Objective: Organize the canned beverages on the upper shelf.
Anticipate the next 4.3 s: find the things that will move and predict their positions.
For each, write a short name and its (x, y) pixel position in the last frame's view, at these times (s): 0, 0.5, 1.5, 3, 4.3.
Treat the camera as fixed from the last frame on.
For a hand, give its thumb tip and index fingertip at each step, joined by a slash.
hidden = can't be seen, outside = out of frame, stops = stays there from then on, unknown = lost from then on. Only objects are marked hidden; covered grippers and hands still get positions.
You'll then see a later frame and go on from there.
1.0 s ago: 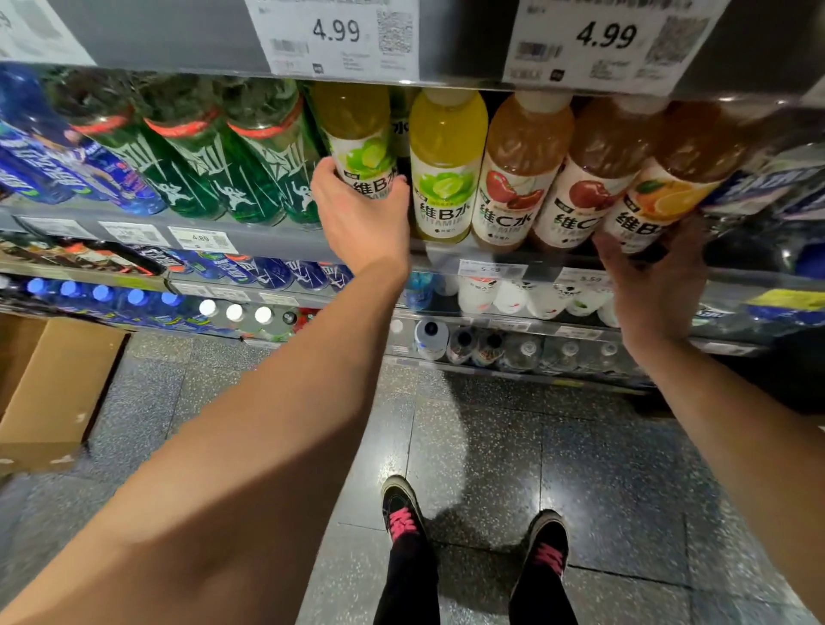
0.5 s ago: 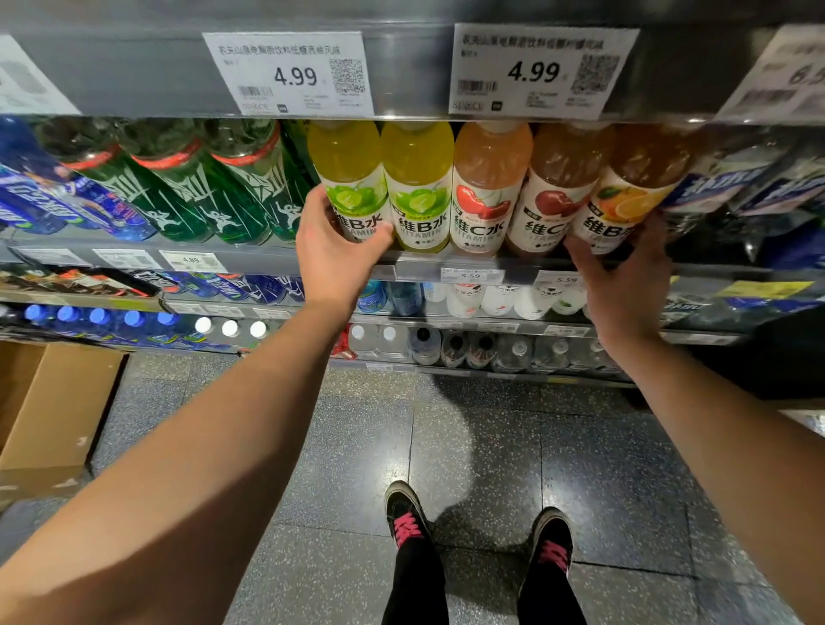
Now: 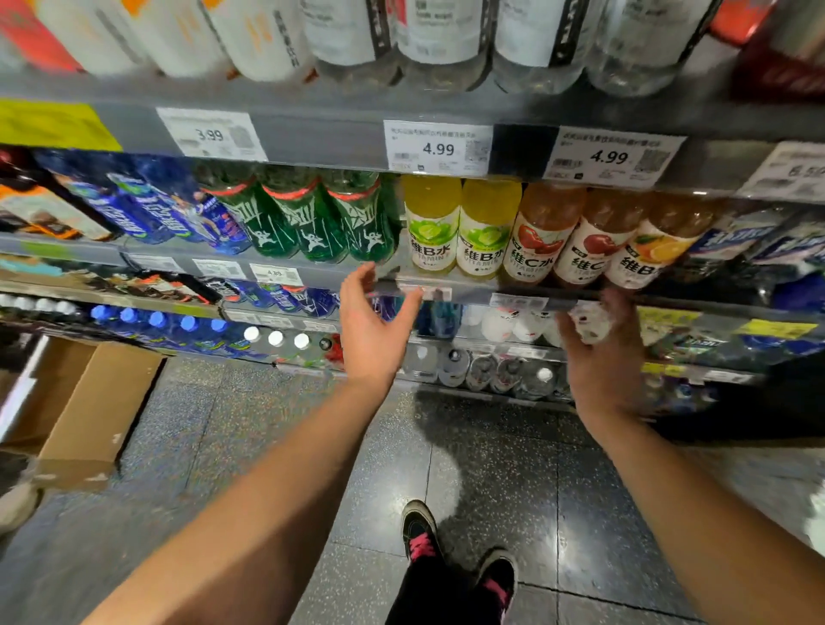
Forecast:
green sports drink bottle: (361, 215) (361, 215) (368, 210) (361, 228) (268, 209)
blue Mizone bottle with green label picture: (119, 201) (119, 201) (119, 201) (119, 201) (156, 194)
left hand: (419, 289)/(377, 267) (327, 253)/(281, 233) (329, 245)/(298, 216) (241, 248)/(213, 232) (180, 221)/(152, 197)
right hand: (558, 311)/(599, 293) (365, 291)/(394, 267) (339, 237)/(390, 224) (327, 268)/(379, 243) (193, 229)/(236, 215)

